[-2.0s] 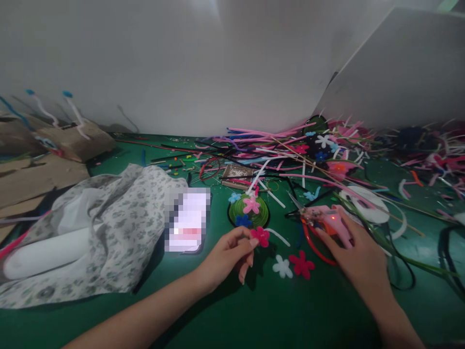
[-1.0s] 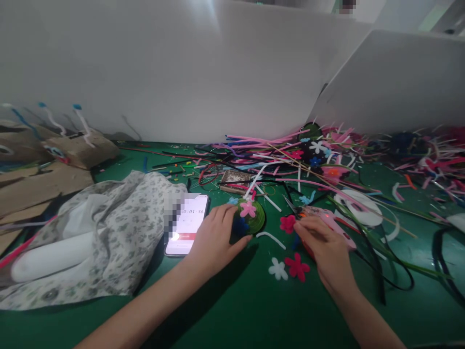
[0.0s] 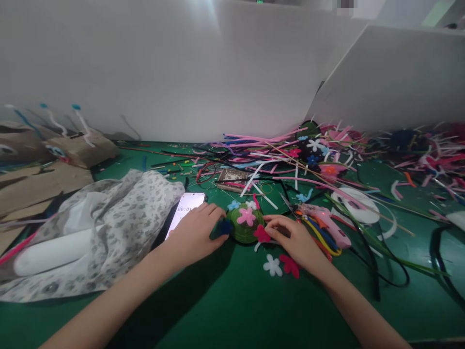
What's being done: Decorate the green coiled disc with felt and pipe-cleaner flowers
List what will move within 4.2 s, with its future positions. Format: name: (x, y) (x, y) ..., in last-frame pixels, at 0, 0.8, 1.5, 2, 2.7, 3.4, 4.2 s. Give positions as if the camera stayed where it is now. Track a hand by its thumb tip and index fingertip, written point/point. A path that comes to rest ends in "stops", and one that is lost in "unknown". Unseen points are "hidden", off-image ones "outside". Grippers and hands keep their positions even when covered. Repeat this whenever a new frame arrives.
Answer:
magenta five-petal flower: (262, 235) (251, 240) (251, 238) (250, 240) (240, 241) stops
left hand: (227, 233)/(226, 221) (241, 258)/(238, 208) (238, 252)/(236, 213) (239, 248)/(237, 216) (245, 251)/(238, 220) (235, 252)/(236, 217) (235, 235)/(237, 220)
right hand: (268, 227)/(268, 235) (259, 233)/(260, 239) (257, 233)/(258, 239) (254, 236)/(256, 240) (246, 238)/(248, 244) stops

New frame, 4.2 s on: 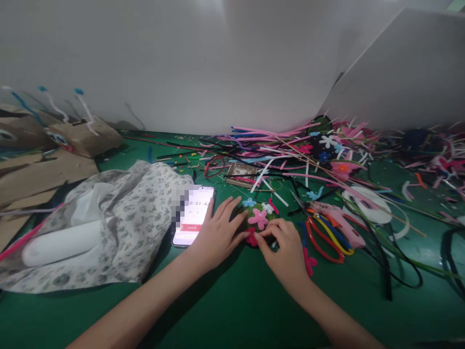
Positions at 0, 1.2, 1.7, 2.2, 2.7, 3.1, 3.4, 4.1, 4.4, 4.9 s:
pink hot glue gun: (339, 219) (339, 219) (339, 219) (339, 219) (339, 219) (339, 219) (339, 219) (339, 219) (337, 215) (361, 210)
magenta five-petal flower: (251, 237) (261, 228) (268, 226) stops
green coiled disc with flowers: (258, 224) (260, 219) (259, 221) (259, 221) (257, 219) (256, 219) (256, 219) (263, 214) stops
left hand: (247, 231)/(248, 215) (263, 239)/(266, 206) (246, 228)/(260, 206) (242, 225)/(260, 206) (258, 235)/(249, 237) (257, 234)/(249, 234) (258, 234)/(251, 234) (271, 230)/(261, 232) (275, 234)/(261, 233) (261, 244)/(251, 248)
right hand: (259, 235)/(262, 240) (263, 228)/(268, 219) (262, 227)/(268, 219) (263, 226)/(269, 219) (264, 227)/(268, 219) (265, 226)/(268, 219) (265, 226)/(267, 220) (317, 218)/(324, 207) (321, 219)/(337, 211) (349, 215)/(367, 203)

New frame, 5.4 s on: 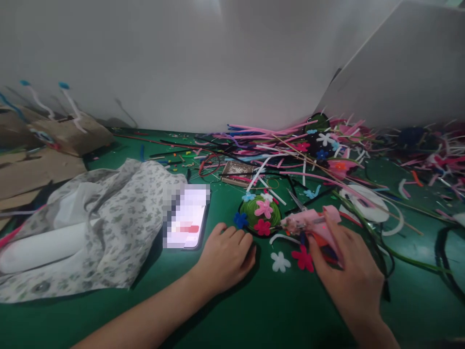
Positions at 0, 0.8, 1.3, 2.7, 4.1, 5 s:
pink hot glue gun: (316, 225) (307, 224) (307, 227) (342, 219) stops
left hand: (253, 246)/(245, 249) (251, 247)/(260, 233) (250, 247)/(260, 234) (250, 249)/(260, 234) (251, 249)/(257, 236) (252, 249)/(256, 237)
right hand: (315, 238)/(325, 216) (306, 237)/(314, 222) (305, 239)/(311, 230) (293, 200)/(293, 206) (276, 234)/(268, 230) (272, 230)/(266, 227)

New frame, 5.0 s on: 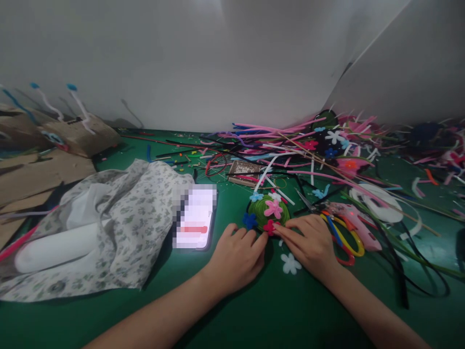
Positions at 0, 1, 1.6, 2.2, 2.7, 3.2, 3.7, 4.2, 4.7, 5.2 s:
left hand: (262, 249)/(265, 238) (262, 249)/(265, 237) (261, 249)/(267, 235) (261, 251)/(273, 236) (261, 250)/(272, 235) (260, 250)/(272, 235) (286, 272)/(296, 261) (255, 222)/(246, 254) (236, 209)/(269, 208) (235, 208)/(268, 210)
right hand: (282, 231)/(276, 228) (285, 235)/(276, 230) (286, 235)/(277, 231) (285, 234)/(283, 233) (295, 227)/(288, 220) (297, 225)/(288, 224) (309, 317)/(292, 322) (319, 270)/(310, 267) (299, 271)/(297, 275) (300, 277)/(299, 280)

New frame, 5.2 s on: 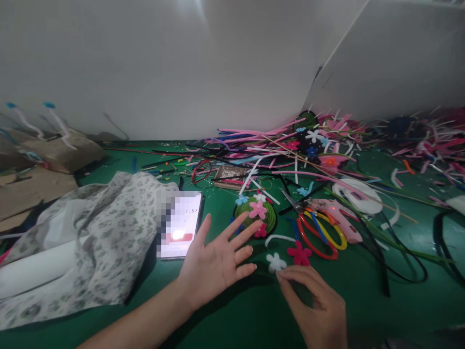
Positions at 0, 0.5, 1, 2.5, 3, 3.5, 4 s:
left hand: (215, 214)/(248, 212) (215, 215)/(246, 216) (212, 214)/(244, 213) (247, 265)/(241, 280) (213, 216)/(247, 215) (217, 219)/(255, 224) (229, 226)/(271, 244)
right hand: (283, 276)/(281, 280) (280, 275)/(282, 281) (279, 276)/(278, 273) (306, 267)/(265, 281) (311, 265)/(280, 272) (267, 280)/(261, 255) (287, 264)/(282, 254)

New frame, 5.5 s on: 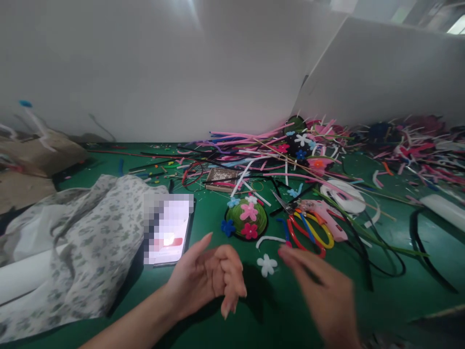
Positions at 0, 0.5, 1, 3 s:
left hand: (215, 233)/(238, 266) (210, 222)/(243, 219) (210, 221)/(242, 220) (211, 222)/(243, 226)
right hand: (291, 257)/(284, 250) (319, 263)/(319, 249) (307, 275)/(307, 280) (297, 226)/(286, 207)

